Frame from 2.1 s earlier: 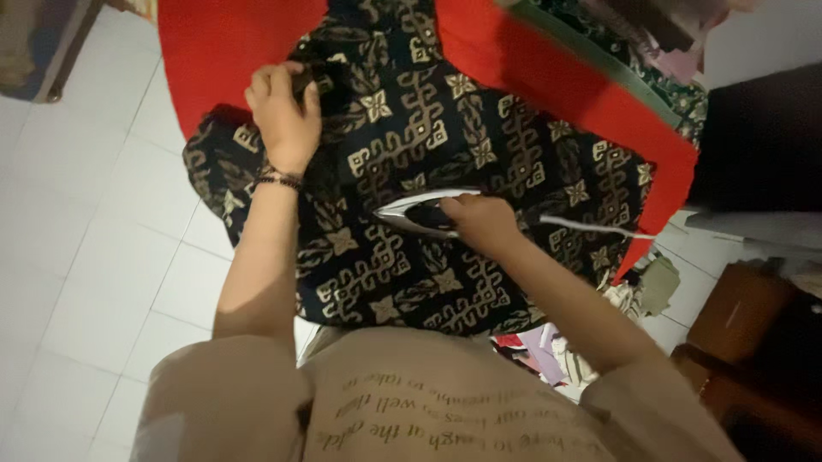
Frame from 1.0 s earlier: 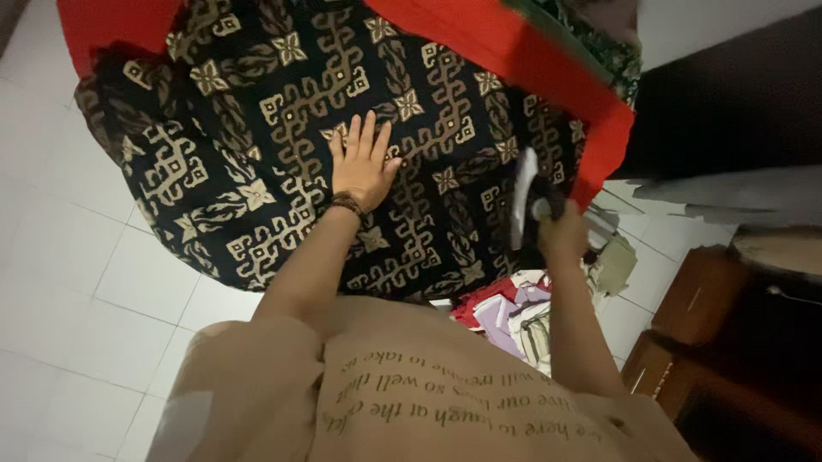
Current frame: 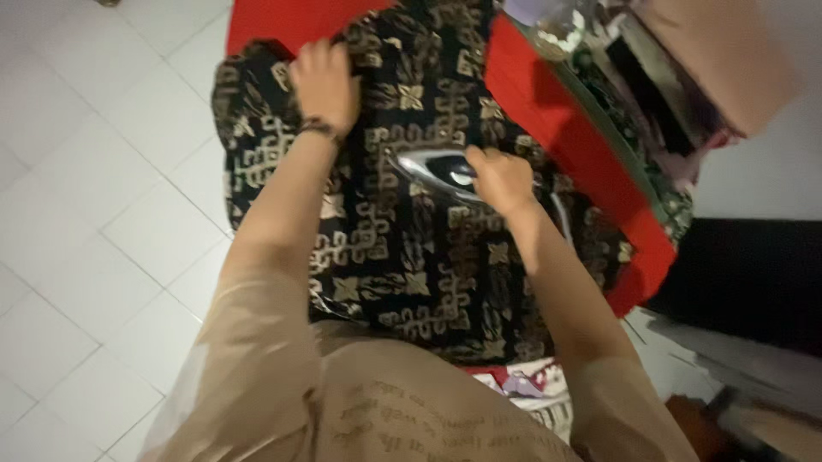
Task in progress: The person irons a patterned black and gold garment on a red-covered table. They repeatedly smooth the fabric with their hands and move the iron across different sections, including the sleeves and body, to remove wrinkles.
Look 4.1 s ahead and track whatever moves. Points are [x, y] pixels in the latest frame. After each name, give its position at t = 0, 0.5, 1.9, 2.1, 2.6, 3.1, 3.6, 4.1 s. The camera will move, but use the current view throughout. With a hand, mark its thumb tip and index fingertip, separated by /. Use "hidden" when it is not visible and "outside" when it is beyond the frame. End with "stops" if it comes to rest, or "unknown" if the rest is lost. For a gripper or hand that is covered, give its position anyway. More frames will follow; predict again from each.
black and silver clothes iron: [450, 173] [426, 171] [369, 112] [366, 110] [350, 122] [342, 140] [327, 161] [363, 111]
black and gold patterned garment: [405, 205] [397, 209] [368, 192] [366, 192] [376, 187] [390, 178] [390, 181] [383, 181]
left hand: [356, 79]/[337, 47] [371, 22]/[372, 23] [216, 69]/[230, 70] [212, 68]/[229, 69] [206, 71]/[227, 55] [196, 59]/[215, 43] [257, 62]/[260, 53] [269, 67]/[275, 58]
right hand: [484, 174]/[481, 160] [449, 182]/[452, 154] [393, 120]/[401, 98] [387, 122]/[394, 97] [377, 134]/[377, 115] [372, 151]/[370, 131] [355, 165]/[353, 156] [388, 119]/[388, 93]

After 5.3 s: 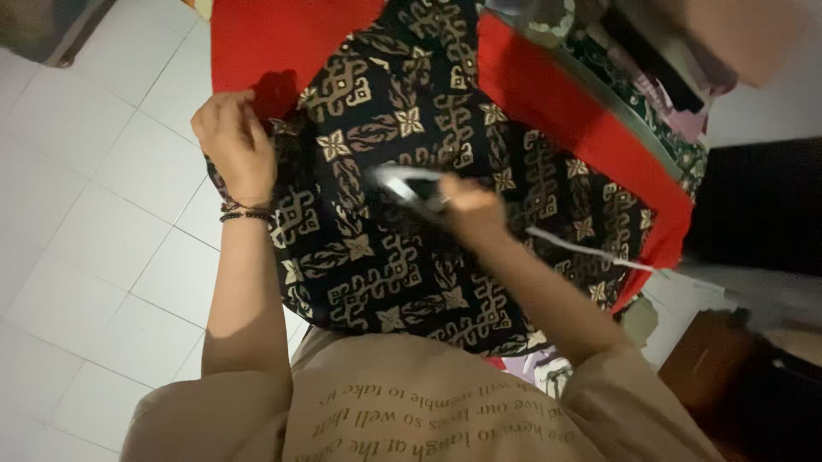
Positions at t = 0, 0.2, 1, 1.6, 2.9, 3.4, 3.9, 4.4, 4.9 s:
black and silver clothes iron: [421, 193] [500, 142] [436, 185] [493, 223] [559, 111] stops
black and gold patterned garment: [417, 205] [411, 205] [403, 210] [421, 194] [421, 210] [425, 211] [437, 220] [422, 216] [479, 229]
left hand: [247, 110]/[253, 98] [291, 112]/[290, 98] [292, 79]/[282, 77] [293, 108]/[280, 92] [496, 364]/[494, 363] [489, 367]/[491, 363] [488, 368]/[489, 366] [621, 233]/[661, 197] [710, 234]/[722, 225]
right hand: [450, 188]/[454, 185] [527, 145]/[530, 127] [464, 173]/[461, 173] [517, 227]/[515, 224] [625, 257]/[626, 261] [633, 256]/[638, 256] [657, 255]/[651, 250] [616, 281]/[624, 274] [557, 366]/[550, 351]

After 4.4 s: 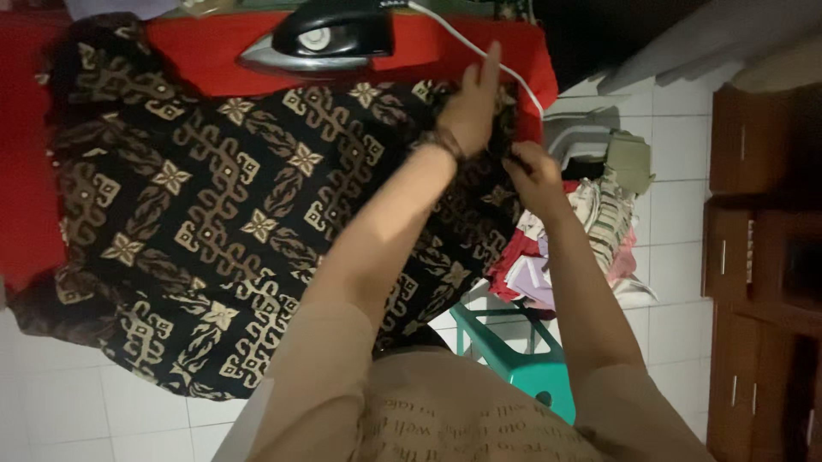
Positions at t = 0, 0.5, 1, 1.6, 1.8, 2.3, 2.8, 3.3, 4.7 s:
black and silver clothes iron: [319, 38] [319, 38] [319, 38] [319, 38] [316, 2] [354, 69] [243, 187] [217, 210] [276, 236]
black and gold patterned garment: [276, 218] [302, 204] [362, 220] [311, 208] [303, 207] [306, 221] [290, 251] [292, 244] [307, 236]
left hand: [476, 117]/[486, 57] [501, 71]/[508, 54] [571, 131]/[605, 97] [299, 214]/[279, 180] [229, 190]/[189, 163] [192, 135]/[167, 117] [143, 140]/[140, 141] [174, 276]/[142, 244] [128, 252]/[126, 234]
right hand: [507, 164]/[511, 153] [493, 279]/[485, 268] [554, 273]/[555, 263] [386, 58]/[380, 23] outside [378, 91]/[378, 58] [254, 193]/[250, 167] [231, 218]/[225, 192] [299, 238]/[279, 218]

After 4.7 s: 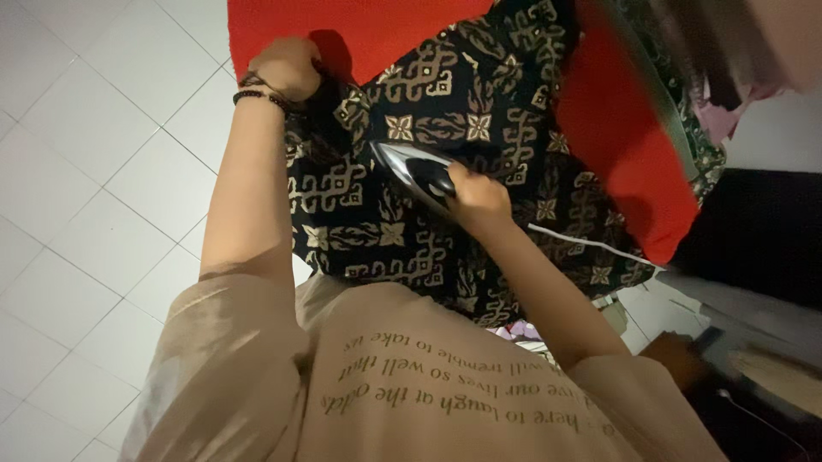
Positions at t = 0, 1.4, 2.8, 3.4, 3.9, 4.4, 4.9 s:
black and silver clothes iron: [424, 177] [455, 119] [507, 176] [478, 181] [512, 196] [571, 155] [565, 222]
black and gold patterned garment: [443, 199] [442, 193] [454, 200] [434, 168] [453, 168] [477, 187] [475, 199]
left hand: [309, 78]/[317, 61] [294, 93]/[302, 85] [374, 183]/[334, 185] [334, 127]/[329, 138] [338, 134]/[317, 132] [425, 65]/[413, 53] [524, 29]/[492, 9]
right hand: [453, 200]/[457, 172] [475, 136]/[494, 110] [544, 188]/[543, 177] [512, 184]/[517, 182] [544, 195]/[547, 197] [602, 170]/[607, 162] [593, 159]/[594, 162]

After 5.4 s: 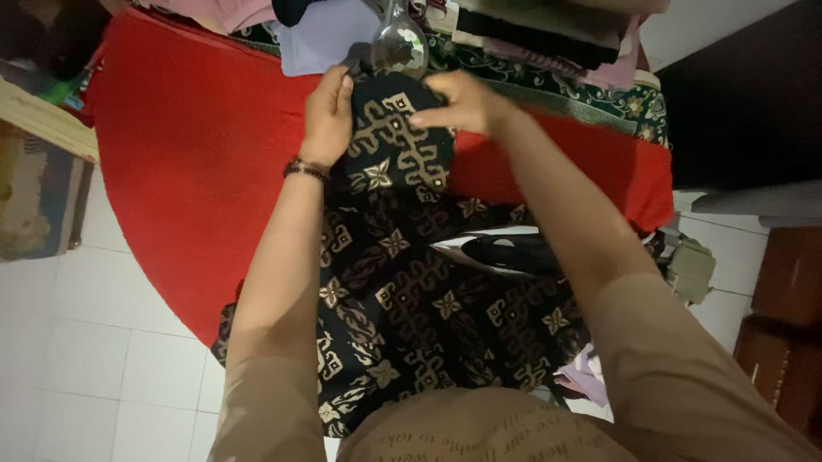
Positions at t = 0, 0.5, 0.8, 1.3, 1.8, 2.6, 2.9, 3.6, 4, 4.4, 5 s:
black and silver clothes iron: [498, 252] [498, 252] [498, 252] [498, 252] [498, 252] [514, 193] [547, 175] stops
black and gold patterned garment: [417, 276] [424, 273] [423, 273] [422, 270] [421, 262] [424, 288] [428, 302] [427, 312] [430, 310] stops
clear plastic spray bottle: [401, 46] [401, 46] [401, 46] [401, 46] [421, 19] [426, 67] [426, 67] [426, 67] [426, 67] [426, 67] hidden
left hand: [349, 77]/[350, 67] [395, 112]/[362, 94] [364, 92]/[358, 88] [367, 90]/[354, 80] [362, 106]/[348, 107] [332, 185]/[314, 184] [345, 176]/[319, 182] [393, 184]/[372, 162] [400, 168]/[391, 159] [392, 166]/[390, 157] [377, 151]/[373, 143]
right hand: [415, 122]/[420, 112] [456, 136]/[459, 115] [459, 122]/[463, 118] [429, 69]/[448, 47] [445, 8]/[462, 2] [533, 199]/[548, 183] [504, 183]/[505, 177] [458, 221]/[462, 202] [453, 213]/[458, 205] [451, 214]/[457, 208] [450, 199]/[460, 201]

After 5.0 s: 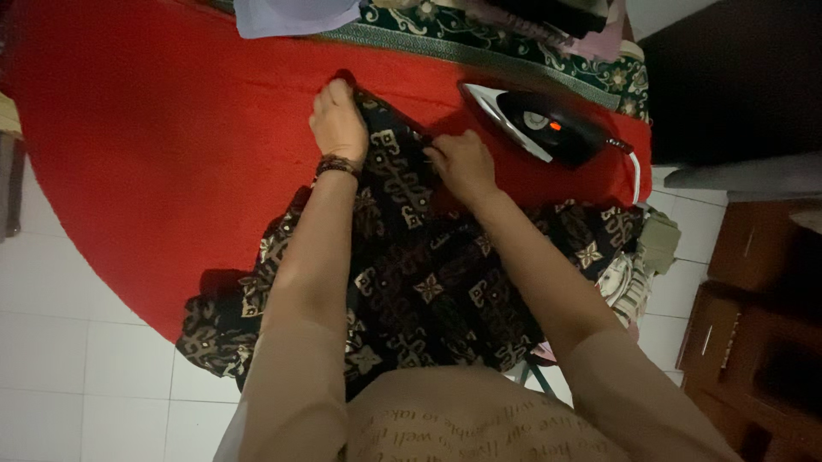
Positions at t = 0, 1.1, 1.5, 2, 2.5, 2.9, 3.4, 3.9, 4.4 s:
black and silver clothes iron: [530, 123] [530, 123] [514, 115] [427, 169] [385, 114] [391, 111] [410, 131] [378, 115] [377, 133]
black and gold patterned garment: [411, 272] [410, 270] [404, 269] [389, 270] [387, 267] [381, 267] [388, 268] [383, 276] [385, 275]
left hand: [348, 95]/[344, 85] [428, 165]/[412, 128] [430, 153]/[405, 112] [309, 183]/[269, 167] [309, 204]/[289, 205] [289, 195]/[281, 210] [285, 195]/[277, 200] [312, 226]/[277, 205] [297, 268]/[294, 261]
right hand: [429, 152]/[440, 154] [455, 132]/[464, 133] [529, 112]/[544, 84] [452, 158]/[469, 141] [414, 108]/[425, 88] [421, 105]/[428, 83] [442, 121]/[451, 105] [412, 102]/[416, 86] [413, 126]/[407, 103]

